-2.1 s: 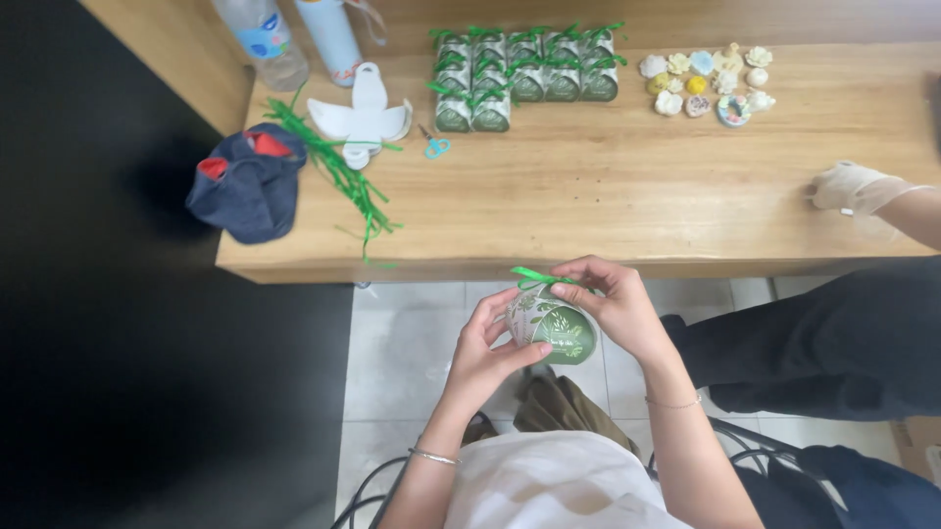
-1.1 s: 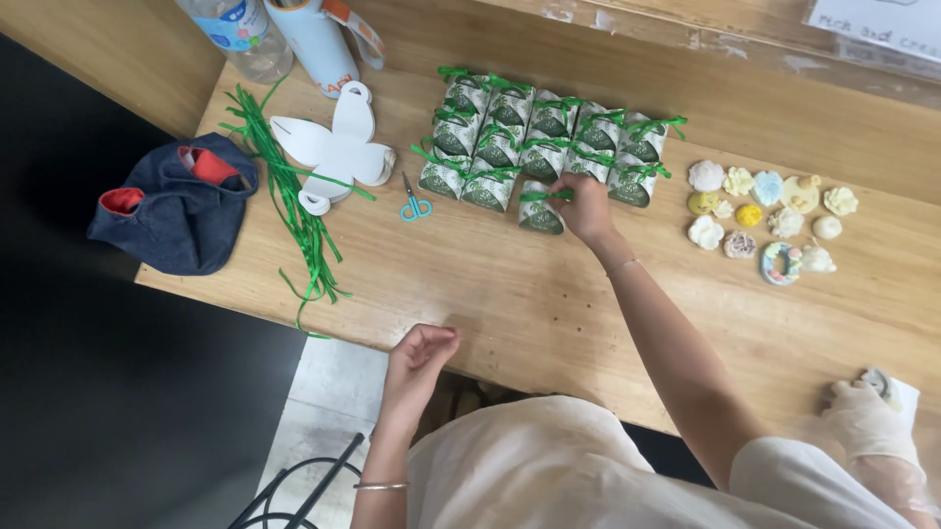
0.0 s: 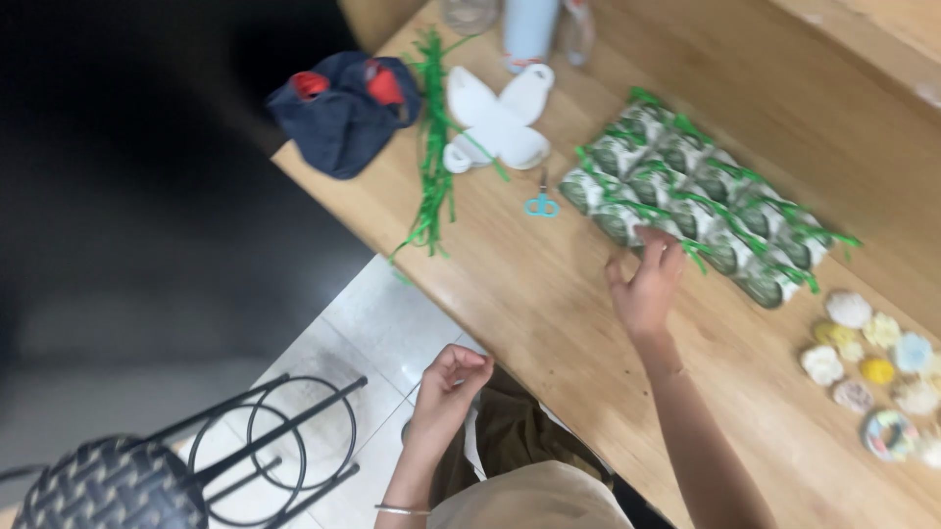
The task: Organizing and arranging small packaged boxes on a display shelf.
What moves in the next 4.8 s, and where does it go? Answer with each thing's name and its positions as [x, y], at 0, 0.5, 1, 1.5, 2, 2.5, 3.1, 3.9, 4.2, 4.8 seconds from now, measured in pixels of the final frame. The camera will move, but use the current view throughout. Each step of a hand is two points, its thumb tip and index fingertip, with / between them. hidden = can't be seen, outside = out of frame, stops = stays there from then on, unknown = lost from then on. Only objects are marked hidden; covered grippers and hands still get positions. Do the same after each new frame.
left hand: [489, 368]/[481, 367] [338, 475]/[334, 468] outside outside outside outside outside unknown
right hand: [616, 258]/[640, 229] [394, 378]/[388, 352] outside outside outside outside outside unknown

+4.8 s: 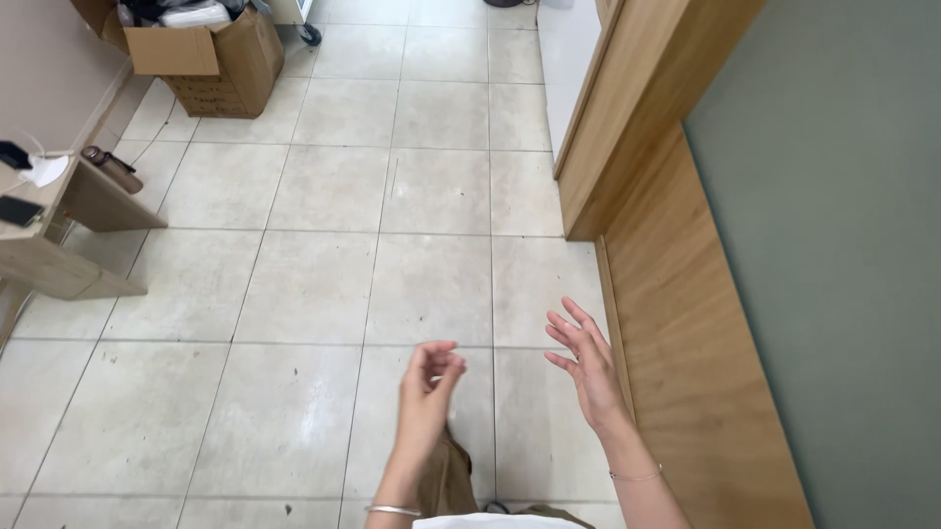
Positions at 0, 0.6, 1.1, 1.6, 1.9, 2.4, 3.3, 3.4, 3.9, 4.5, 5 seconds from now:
left hand: [459, 362]/[455, 348] [473, 83]/[475, 80] outside outside outside outside outside outside outside outside outside
right hand: [574, 324]/[564, 301] [560, 81]/[550, 83] outside outside outside outside outside outside outside outside outside

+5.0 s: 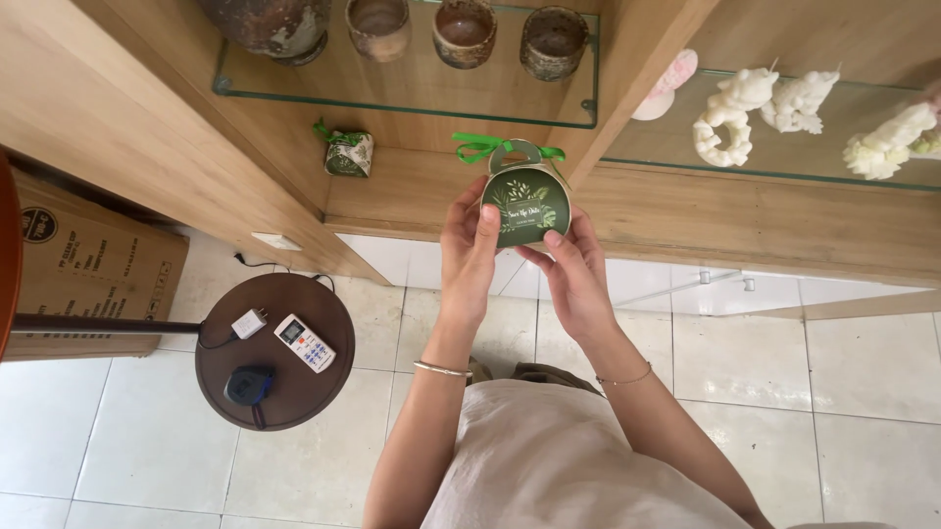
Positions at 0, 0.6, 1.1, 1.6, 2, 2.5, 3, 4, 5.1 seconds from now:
green leaf-print gift box with ribbon: [525, 203] [624, 193] [701, 208] [838, 270] outside outside outside outside outside
left hand: [488, 208]/[487, 181] [630, 272]/[583, 219] [681, 299]/[642, 214] [801, 304]/[756, 239] outside outside outside outside outside
right hand: [552, 234]/[547, 205] [647, 225]/[645, 214] [660, 267]/[763, 227] [793, 355]/[827, 320] outside outside outside outside outside

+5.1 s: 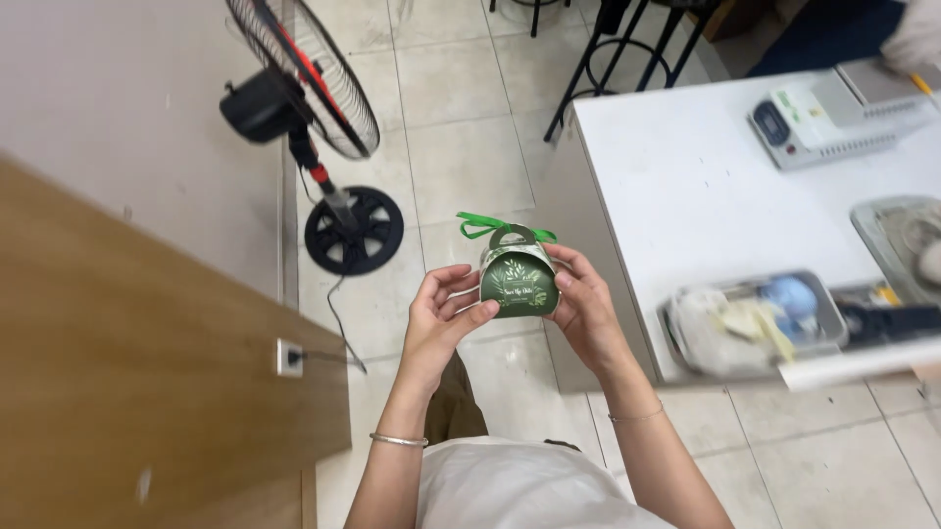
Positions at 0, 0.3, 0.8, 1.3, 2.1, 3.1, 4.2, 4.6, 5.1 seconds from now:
green leaf-print gift box with ribbon: [518, 278] [487, 89] outside outside outside outside outside outside outside
left hand: [493, 306]/[470, 268] [459, 95]/[448, 81] outside outside outside outside outside outside outside
right hand: [561, 271]/[541, 245] [522, 74]/[512, 71] outside outside outside outside outside outside outside

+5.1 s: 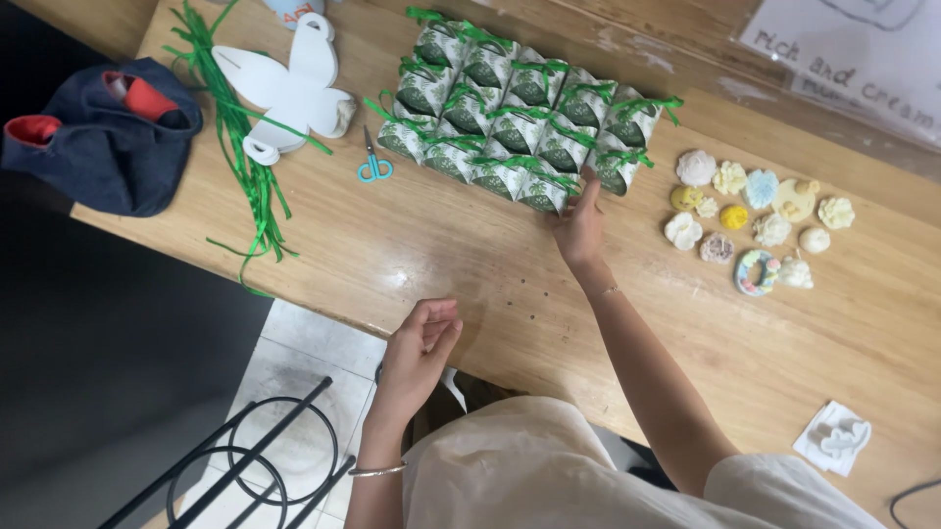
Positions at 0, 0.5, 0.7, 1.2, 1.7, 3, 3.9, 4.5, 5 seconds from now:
left hand: [457, 322]/[451, 305] [424, 351]/[416, 330] [371, 408]/[364, 385] outside outside outside outside outside outside
right hand: [545, 212]/[583, 167] [533, 250]/[564, 202] [458, 281]/[465, 231] [229, 522]/[195, 511] outside outside outside outside outside

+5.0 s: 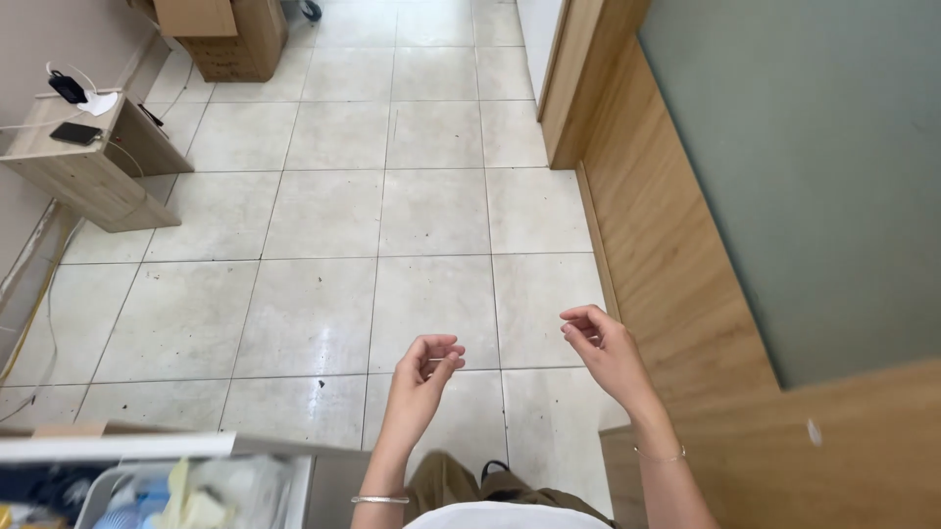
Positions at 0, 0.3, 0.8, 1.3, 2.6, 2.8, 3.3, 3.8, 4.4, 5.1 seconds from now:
left hand: [452, 356]/[455, 342] [438, 219]/[438, 214] [442, 48]/[442, 49] outside outside outside outside outside outside outside
right hand: [567, 331]/[563, 321] [535, 209]/[533, 205] [507, 53]/[505, 54] outside outside outside outside outside outside outside

